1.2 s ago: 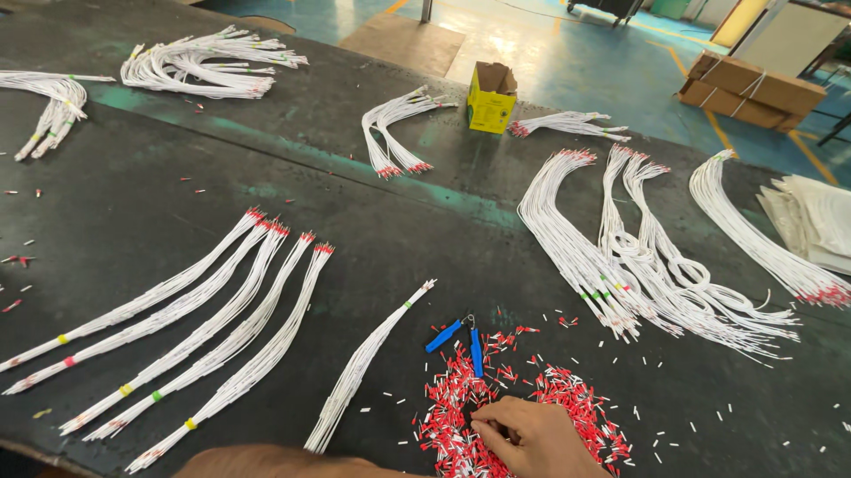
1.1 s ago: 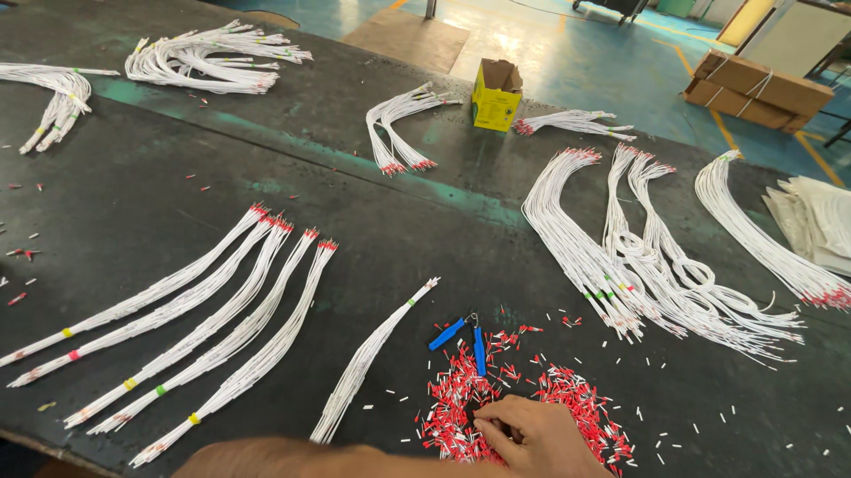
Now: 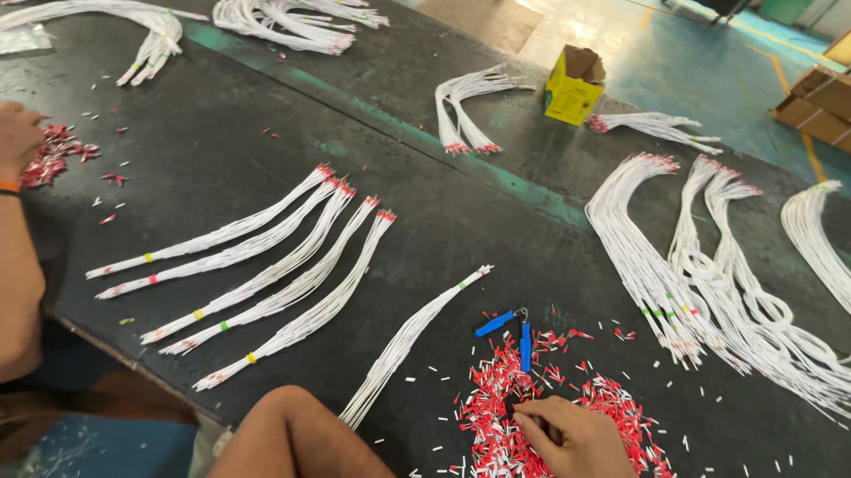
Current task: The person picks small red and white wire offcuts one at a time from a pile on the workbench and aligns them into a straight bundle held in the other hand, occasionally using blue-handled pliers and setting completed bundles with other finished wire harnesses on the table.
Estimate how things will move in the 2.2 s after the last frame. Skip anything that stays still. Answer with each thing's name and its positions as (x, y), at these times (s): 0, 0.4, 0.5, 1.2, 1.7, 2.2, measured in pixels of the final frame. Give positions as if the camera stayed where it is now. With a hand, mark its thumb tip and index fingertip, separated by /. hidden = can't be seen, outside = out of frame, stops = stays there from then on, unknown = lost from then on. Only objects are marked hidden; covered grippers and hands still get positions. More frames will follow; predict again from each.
right hand: (520, 423)/(518, 404) (517, 423)/(518, 405) (516, 424)/(517, 406) (504, 424)/(503, 411) stops

